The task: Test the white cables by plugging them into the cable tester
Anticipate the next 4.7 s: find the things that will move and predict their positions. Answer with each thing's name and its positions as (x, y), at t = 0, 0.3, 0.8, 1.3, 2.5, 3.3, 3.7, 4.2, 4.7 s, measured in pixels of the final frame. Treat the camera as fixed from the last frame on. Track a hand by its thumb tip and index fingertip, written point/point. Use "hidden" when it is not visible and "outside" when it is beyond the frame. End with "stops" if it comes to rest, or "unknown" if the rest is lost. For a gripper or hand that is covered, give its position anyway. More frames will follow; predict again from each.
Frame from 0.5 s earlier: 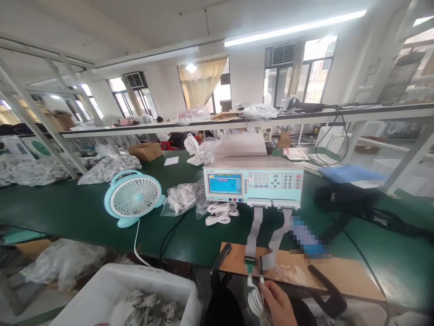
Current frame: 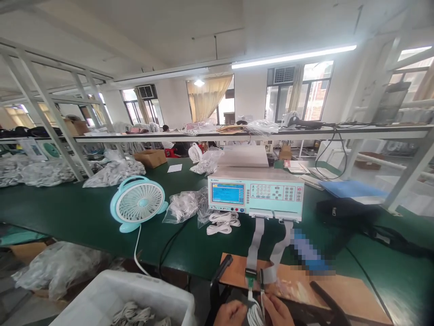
coiled white cable: (255, 314) (254, 316) (258, 320) outside hidden outside outside outside outside
coiled white cable: hidden hidden hidden hidden outside (262, 323) (261, 323) (259, 320) (257, 318)
left hand: (251, 301)/(252, 317) (255, 292)/(252, 310) (258, 294)/(256, 310) (256, 316)/outside (264, 325)/(262, 325) (256, 303)/(257, 308) (254, 296)/(254, 312) (251, 294)/(252, 311) (253, 294)/(258, 302)
right hand: (263, 294)/(261, 308) (261, 294)/(259, 305) (262, 293)/(264, 310) outside unknown

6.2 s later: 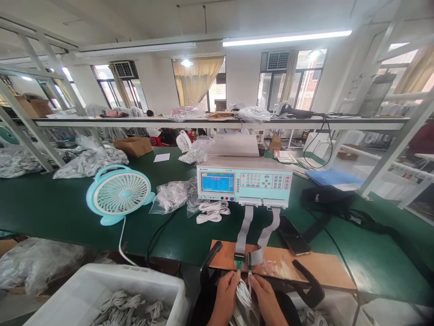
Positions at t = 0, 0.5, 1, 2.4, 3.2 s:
coiled white cable: (241, 317) hidden hidden outside outside
coiled white cable: (244, 295) (246, 295) (238, 319) (250, 302) (243, 295)
left hand: (240, 271)/(241, 287) (241, 275)/(242, 289) (242, 279)/(249, 291) (242, 279)/(241, 293) (242, 275)/(245, 281)
right hand: (250, 275)/(247, 286) (246, 278)/(244, 286) (247, 315)/(240, 317) (250, 276)/(253, 285) (250, 275)/(251, 286)

